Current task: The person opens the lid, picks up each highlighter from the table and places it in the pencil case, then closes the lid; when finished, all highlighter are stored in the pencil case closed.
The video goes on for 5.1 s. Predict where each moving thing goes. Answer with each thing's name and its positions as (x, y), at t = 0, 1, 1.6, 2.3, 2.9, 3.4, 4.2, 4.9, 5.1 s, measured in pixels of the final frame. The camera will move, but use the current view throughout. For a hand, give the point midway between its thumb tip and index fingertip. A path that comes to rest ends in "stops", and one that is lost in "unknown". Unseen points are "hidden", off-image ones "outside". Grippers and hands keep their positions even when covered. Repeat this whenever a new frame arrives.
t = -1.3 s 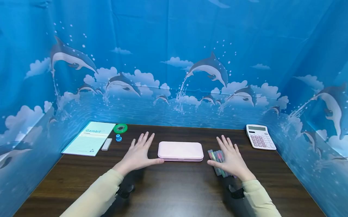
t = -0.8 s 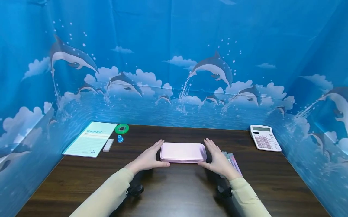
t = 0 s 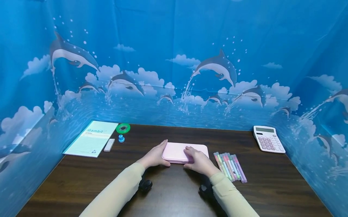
right hand: (180, 158) (182, 161) (182, 160) (182, 163) (183, 161) (185, 150) (204, 137) stops

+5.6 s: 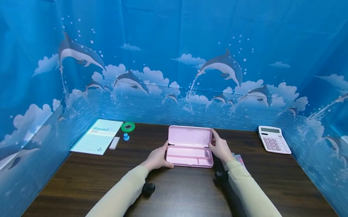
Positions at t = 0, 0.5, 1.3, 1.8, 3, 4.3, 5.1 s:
magenta highlighter: hidden hidden (246, 169) (249, 169) (223, 154) (193, 152) (192, 153)
right hand: (207, 136) (223, 147) (242, 170) (246, 170) (222, 157) (190, 152) (202, 151)

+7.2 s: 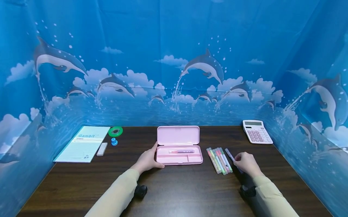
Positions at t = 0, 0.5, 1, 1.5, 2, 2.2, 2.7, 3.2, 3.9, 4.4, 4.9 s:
purple highlighter: (233, 159) (225, 153) (209, 150) (189, 151) (181, 151) stops
right hand: (232, 162) (223, 156) (207, 151) (189, 152) (177, 152) (181, 152) (198, 151) (219, 156) (225, 161) (226, 162) (228, 159)

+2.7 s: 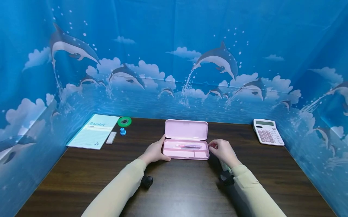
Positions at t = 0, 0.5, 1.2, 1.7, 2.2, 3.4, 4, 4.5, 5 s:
green highlighter: hidden hidden (235, 158) (236, 158) (236, 154) (202, 145) (189, 142) stops
right hand: (205, 147) (226, 154) (232, 160) (234, 160) (236, 158) (202, 147) (189, 143) (195, 143) (210, 147)

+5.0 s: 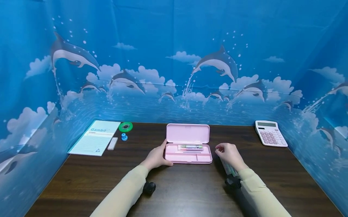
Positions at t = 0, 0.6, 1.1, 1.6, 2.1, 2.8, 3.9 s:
pink highlighter: (234, 161) (234, 161) (235, 161) (237, 160) (231, 154) (210, 149) (192, 150)
right hand: (212, 151) (231, 161) (233, 162) (235, 163) (230, 158) (210, 151) (200, 147)

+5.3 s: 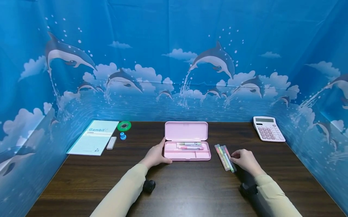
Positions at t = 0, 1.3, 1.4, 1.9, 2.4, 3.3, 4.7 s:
coral highlighter: (230, 158) (233, 155) (233, 154) (220, 150) (206, 149) (179, 152) (180, 153)
right hand: (228, 159) (232, 159) (232, 158) (219, 153) (204, 151) (180, 154) (212, 153)

